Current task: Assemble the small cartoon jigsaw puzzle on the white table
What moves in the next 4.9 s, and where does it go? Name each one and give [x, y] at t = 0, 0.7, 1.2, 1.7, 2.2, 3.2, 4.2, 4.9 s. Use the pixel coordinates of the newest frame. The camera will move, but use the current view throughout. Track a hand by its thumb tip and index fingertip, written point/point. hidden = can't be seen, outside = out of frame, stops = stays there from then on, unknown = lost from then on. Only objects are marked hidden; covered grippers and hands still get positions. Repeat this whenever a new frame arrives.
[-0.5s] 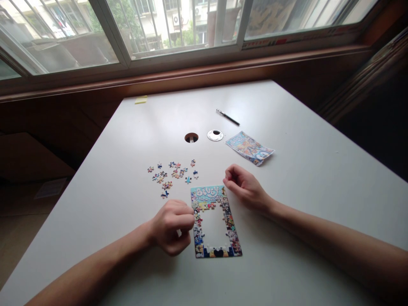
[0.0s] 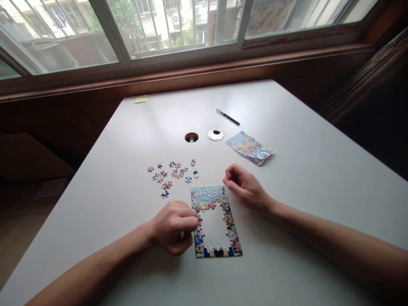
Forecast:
left hand: [188, 234]/[181, 233] [184, 237]/[185, 235] [184, 238]/[183, 231] [185, 237]/[184, 229] [186, 231]/[184, 229] [148, 169]/[149, 168] [153, 177]/[155, 177] [157, 177]/[164, 177]

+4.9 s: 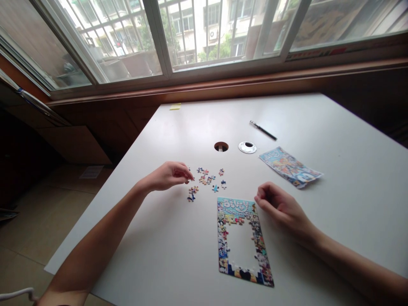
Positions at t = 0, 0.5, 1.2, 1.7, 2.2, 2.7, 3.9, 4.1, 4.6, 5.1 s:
dark navy puzzle piece: [191, 197] [191, 197] [191, 197] [191, 197] [191, 197] [191, 197] [209, 196] [205, 204] [197, 204] hidden
left hand: [188, 180]/[193, 181] [197, 190]/[198, 189] [200, 187]/[200, 188] [195, 193]/[195, 190] [194, 189]/[194, 192] [193, 188]/[196, 192] [208, 205]/[211, 194] [206, 201]/[213, 206] [206, 197]/[206, 201] [217, 189]/[218, 186]

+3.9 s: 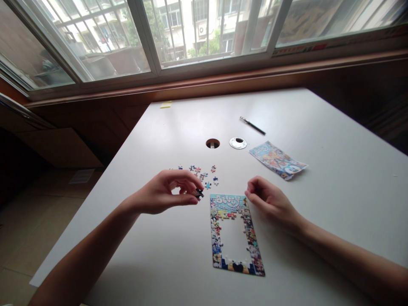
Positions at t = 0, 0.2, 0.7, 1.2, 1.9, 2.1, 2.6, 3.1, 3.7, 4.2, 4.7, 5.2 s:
dark navy puzzle piece: [200, 194] [196, 202] [190, 201] hidden hidden hidden [188, 201] stops
light blue puzzle piece: [208, 185] [208, 185] [208, 185] [209, 183] [240, 239] [218, 197] [184, 190] hidden hidden hidden hidden [186, 189]
blue and orange puzzle piece: [205, 175] [205, 175] [205, 175] [205, 175] [205, 175] [205, 175] [205, 175] [204, 175] [225, 188] [211, 178] [206, 186] [206, 186]
left hand: [198, 203]/[201, 191] [197, 199]/[204, 203] [198, 194]/[198, 198] [209, 186]/[210, 183] [234, 234]/[236, 221] [214, 197]/[215, 192] [185, 185]/[186, 190] [204, 176]/[207, 178] [224, 190]/[230, 187] [213, 176]/[218, 176] [205, 176]/[209, 179] [196, 173]/[202, 171]

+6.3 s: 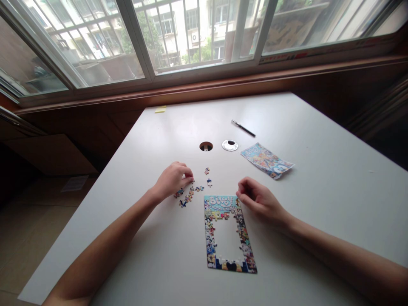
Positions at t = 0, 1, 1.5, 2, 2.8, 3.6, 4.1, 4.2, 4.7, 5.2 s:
blue and orange puzzle piece: [200, 189] [200, 189] [200, 189] [200, 189] [200, 187] [210, 188] [202, 183] stops
blue and white puzzle piece: [187, 174] [201, 174] [193, 168] hidden hidden hidden hidden hidden hidden hidden
left hand: [193, 178]/[193, 181] [201, 174]/[203, 170] [193, 167]/[195, 166] [195, 170]/[199, 170] [202, 184]/[201, 186] [210, 185]/[214, 181] [203, 183]/[205, 187] [202, 182]/[204, 187] [191, 175]/[192, 180] [190, 178]/[191, 184]

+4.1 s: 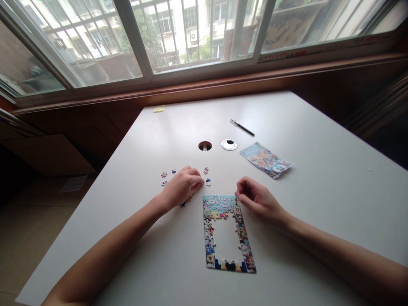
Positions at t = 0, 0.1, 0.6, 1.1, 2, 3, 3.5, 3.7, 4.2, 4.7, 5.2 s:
pink and blue puzzle piece: [164, 174] [164, 174] [164, 174] [164, 174] [164, 174] [164, 174] [167, 173] [169, 172] [172, 170] hidden hidden
left hand: [202, 183]/[204, 187] [201, 182]/[203, 187] [190, 175]/[191, 180] [189, 178]/[190, 184] [180, 180]/[180, 183] [196, 176]/[196, 178] [187, 179]/[183, 182] [186, 181]/[184, 184] [177, 173]/[180, 176] [182, 179]/[178, 182] [181, 188]/[178, 188]

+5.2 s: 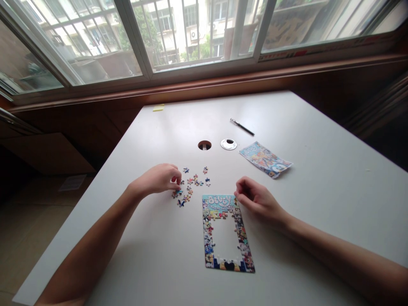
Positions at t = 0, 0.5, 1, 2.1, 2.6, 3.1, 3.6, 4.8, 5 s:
light blue puzzle piece: [178, 191] [178, 189] [192, 187] [196, 190] stops
left hand: [180, 187]/[177, 187] [178, 189]/[179, 192] [190, 188]/[191, 191] [169, 178]/[166, 176] [176, 171]/[174, 171] [169, 178]/[165, 177] [165, 185]/[163, 186] [176, 199]/[169, 196] [171, 196]/[170, 195]

